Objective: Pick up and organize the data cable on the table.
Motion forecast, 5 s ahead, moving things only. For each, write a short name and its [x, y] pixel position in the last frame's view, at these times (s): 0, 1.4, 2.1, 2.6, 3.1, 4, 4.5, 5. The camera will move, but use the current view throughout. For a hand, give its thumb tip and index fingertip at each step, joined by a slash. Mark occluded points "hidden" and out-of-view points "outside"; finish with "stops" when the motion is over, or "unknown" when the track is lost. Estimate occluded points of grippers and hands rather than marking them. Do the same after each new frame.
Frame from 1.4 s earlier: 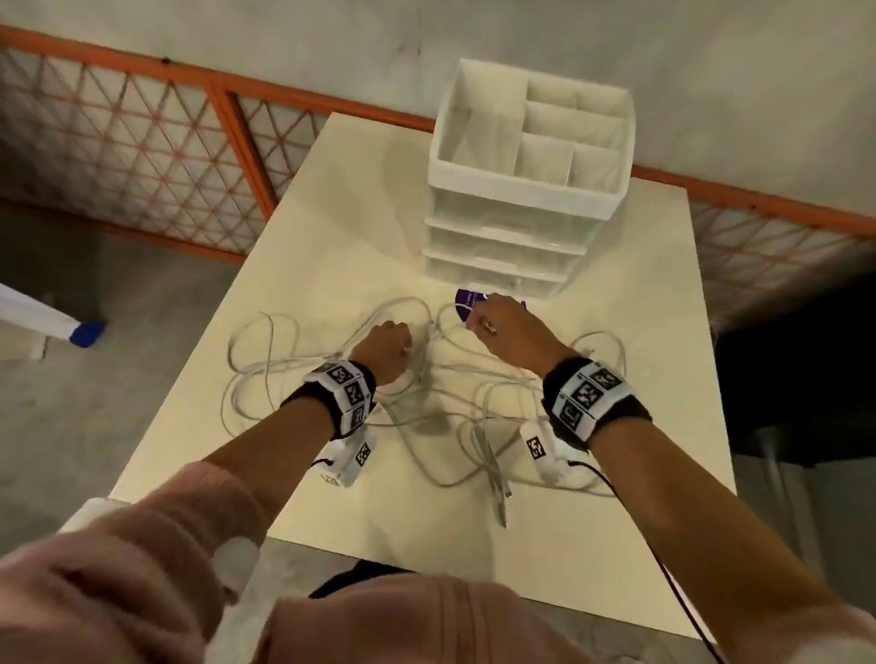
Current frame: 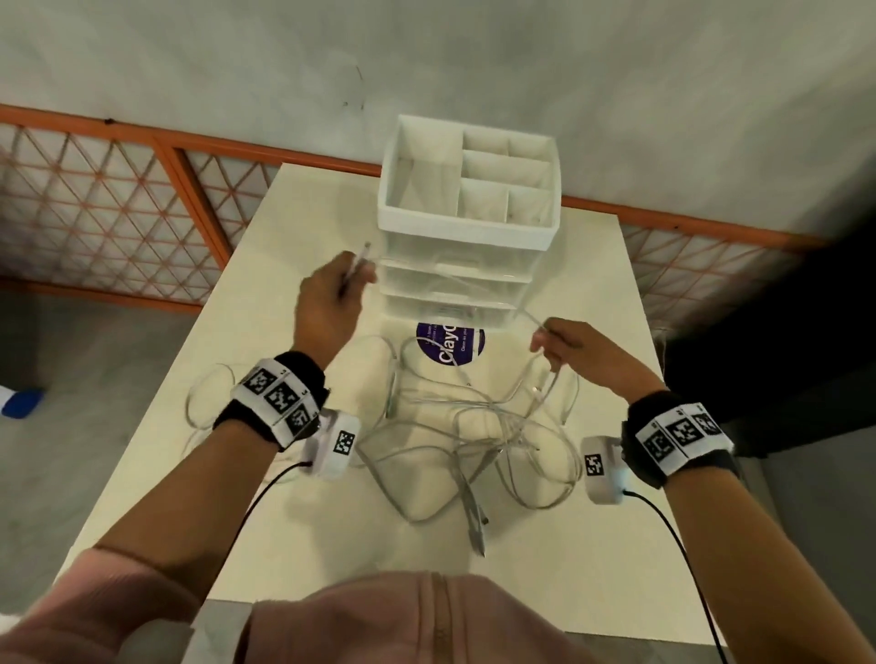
bunch of white data cables: [458, 408] [442, 367] [408, 394] [431, 375] [447, 357] [462, 371] [468, 377] [483, 344]
left hand: [367, 266]/[367, 283] [354, 281]/[347, 293] [398, 306]/[381, 320] [423, 298]/[412, 290] [465, 245]/[469, 288] [436, 268]/[425, 278] [430, 280]/[411, 215] [424, 213]/[418, 230]
right hand: [537, 331]/[533, 353] [649, 184]/[630, 204] [441, 437]/[424, 427] [467, 343]/[466, 338] [461, 242]/[473, 226] [504, 316]/[510, 336] [519, 284]/[513, 303] [540, 273]/[534, 263]

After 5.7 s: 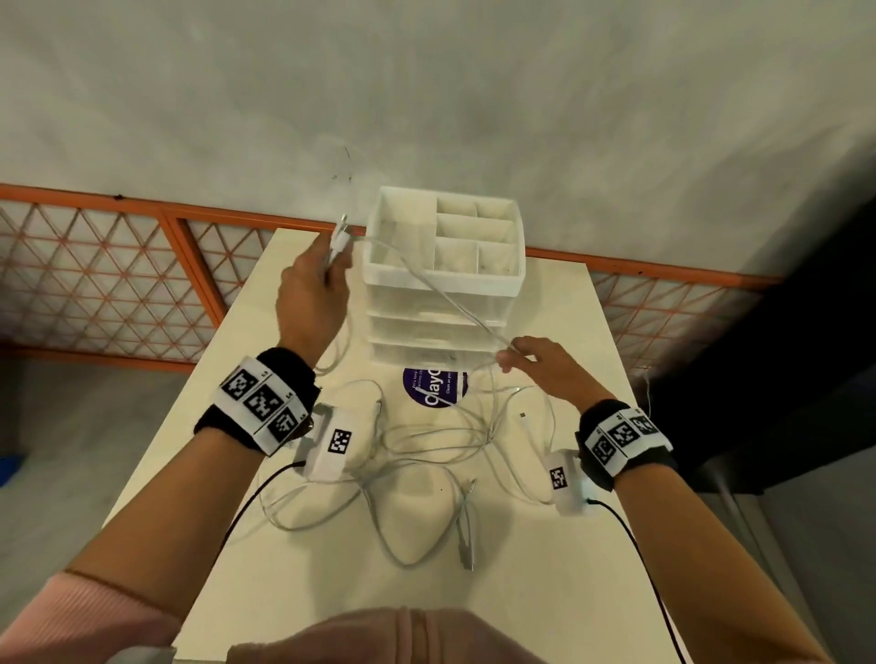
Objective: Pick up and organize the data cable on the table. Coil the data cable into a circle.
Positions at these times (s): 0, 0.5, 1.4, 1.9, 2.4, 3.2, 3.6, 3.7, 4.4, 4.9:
bunch of white data cables: [445, 411] [442, 429] [437, 466] [423, 471] [421, 452] [417, 448] [433, 452] [437, 450] [436, 447] [457, 436]
left hand: [341, 248]/[343, 261] [443, 340]/[435, 352] [437, 445]/[403, 448] [431, 451]/[410, 437] [440, 354]/[438, 385] [379, 276]/[380, 313] [429, 392]/[416, 380] [425, 368]/[415, 381] [393, 363]/[374, 316] [452, 335]/[444, 333]
right hand: [498, 353]/[506, 373] [466, 308]/[464, 333] [488, 527]/[468, 529] [459, 476]/[456, 476] [442, 369]/[471, 360] [419, 422]/[427, 424] [456, 354]/[461, 363] [454, 346]/[463, 355] [494, 357]/[504, 372] [505, 368]/[477, 337]

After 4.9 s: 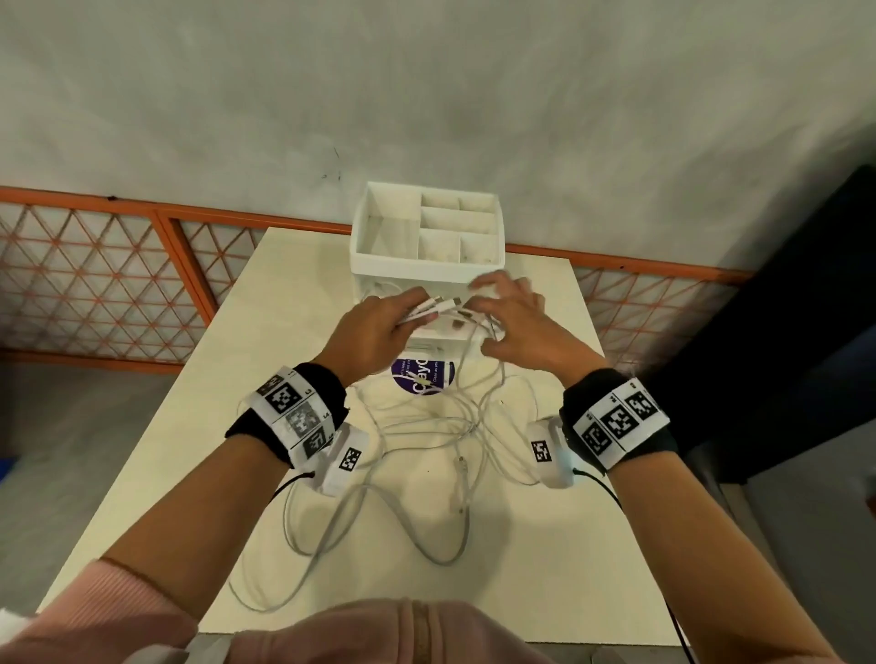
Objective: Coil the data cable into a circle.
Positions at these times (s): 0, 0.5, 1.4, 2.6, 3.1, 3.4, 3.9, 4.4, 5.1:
bunch of white data cables: [438, 411] [429, 400] [435, 391] [450, 407] [443, 420] [439, 409] [431, 429] [430, 432] [411, 406]
left hand: [432, 314]/[425, 314] [413, 273]/[405, 270] [383, 277]/[375, 278] [357, 250]/[350, 245] [331, 302]/[319, 285] [458, 335]/[458, 330] [404, 323]/[387, 322] [423, 340]/[407, 338] [426, 322]/[416, 344]
right hand: [483, 347]/[457, 319] [442, 335]/[445, 313] [472, 295]/[474, 286] [500, 341]/[505, 354] [522, 294]/[517, 312] [461, 298]/[461, 315] [513, 378]/[519, 376] [484, 484]/[497, 473] [415, 284]/[425, 285]

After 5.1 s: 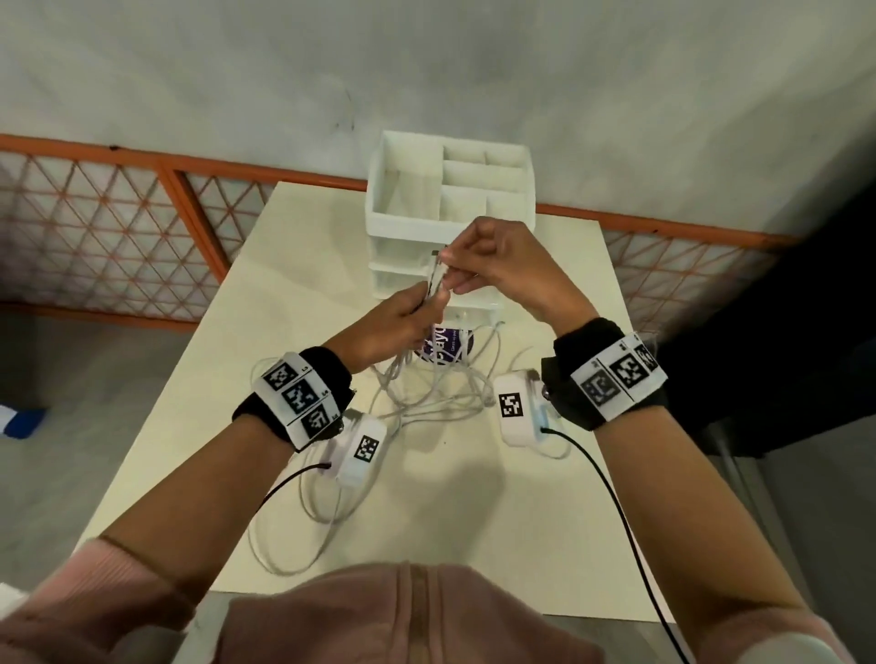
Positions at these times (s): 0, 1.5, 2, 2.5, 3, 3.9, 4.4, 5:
bunch of white data cables: [431, 383] [454, 357] [456, 366] [469, 312] [460, 294] [460, 288] [451, 263] [441, 361]
left hand: [449, 293]/[438, 317] [358, 209]/[356, 238] [445, 311]/[449, 274] [386, 180]/[378, 186] [365, 297]/[353, 305] [393, 188]/[392, 212] [342, 175]/[344, 205] [354, 318]/[325, 335]
right hand: [439, 250]/[450, 251] [467, 328]/[480, 328] [437, 299]/[450, 309] [476, 323]/[486, 328] [481, 217]/[484, 222] [475, 299]/[473, 310] [495, 286]/[507, 308] [543, 321]/[568, 372]

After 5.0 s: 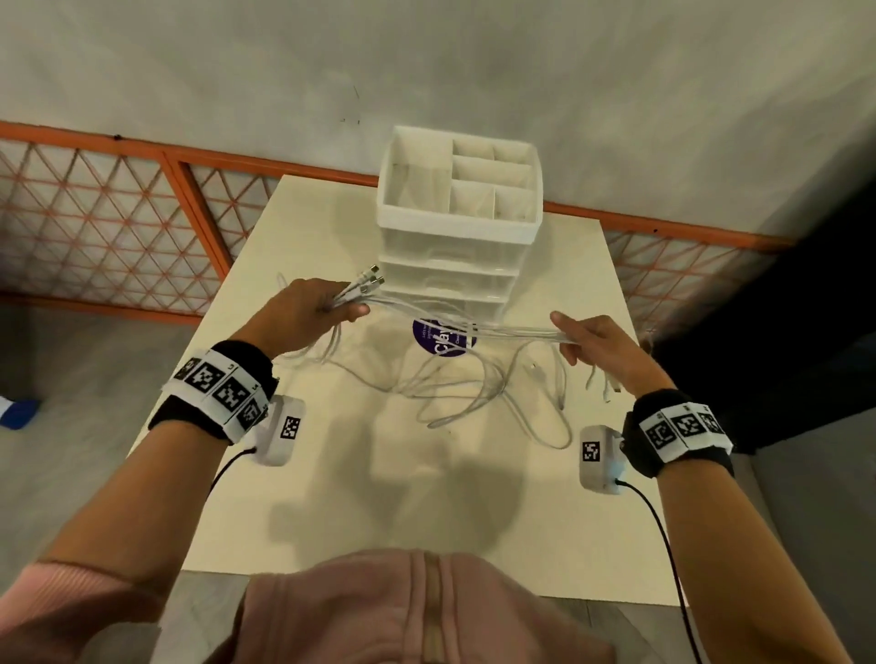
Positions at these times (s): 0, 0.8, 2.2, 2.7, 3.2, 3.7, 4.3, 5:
bunch of white data cables: [452, 349] [413, 442] [377, 419] [419, 401] [431, 424] [452, 414] [443, 444] [435, 438]
left hand: [367, 305]/[340, 322] [395, 476]/[383, 463] [331, 301]/[342, 325] [373, 265]/[390, 289] [294, 228]/[296, 254] [353, 252]/[355, 273] [375, 371]/[346, 383] [424, 349]/[398, 360]
right hand: [551, 312]/[576, 362] [509, 369]/[509, 375] [355, 320]/[362, 318] [395, 317]/[406, 318] [503, 317]/[509, 342] [509, 289]/[527, 327] [551, 452]/[563, 467] [566, 368]/[566, 366]

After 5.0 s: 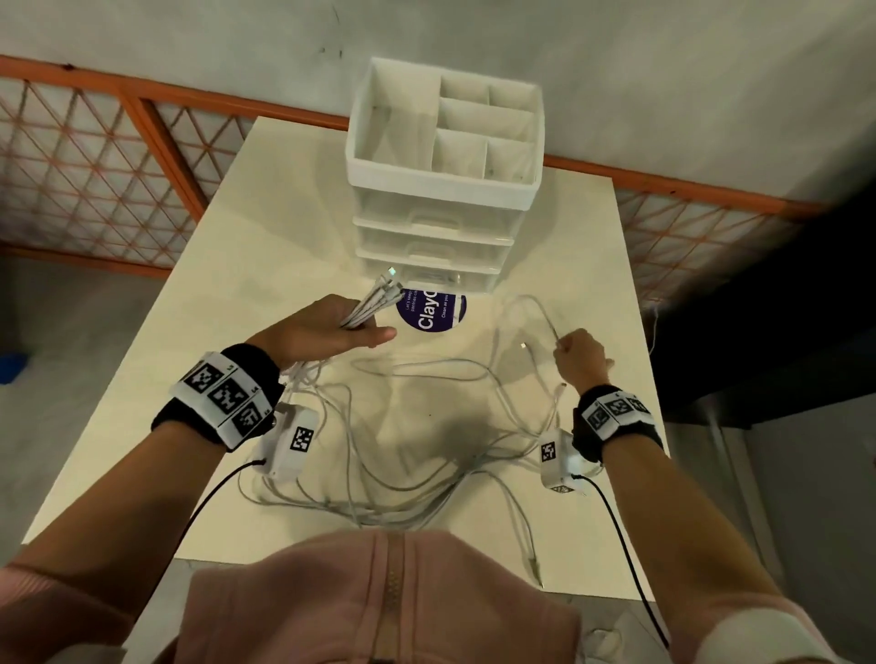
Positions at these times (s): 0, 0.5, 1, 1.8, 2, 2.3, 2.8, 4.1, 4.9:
bunch of white data cables: [411, 424] [420, 391] [386, 326] [427, 323] [464, 280] [487, 207] [491, 214] [424, 335] [426, 336]
left hand: [395, 333]/[365, 346] [437, 280]/[433, 290] [398, 194]/[404, 238] [414, 232]/[410, 240] [409, 197]/[401, 216] [397, 170]/[380, 207] [392, 222]/[382, 222] [409, 220]/[420, 261] [415, 230]/[429, 267]
right hand: [559, 349]/[559, 347] [445, 261]/[455, 226] [348, 345]/[348, 327] [434, 258]/[442, 257] [453, 288]/[476, 282] [515, 222]/[533, 219] [520, 229]/[542, 212] [420, 230]/[424, 208] [428, 219]/[426, 200]

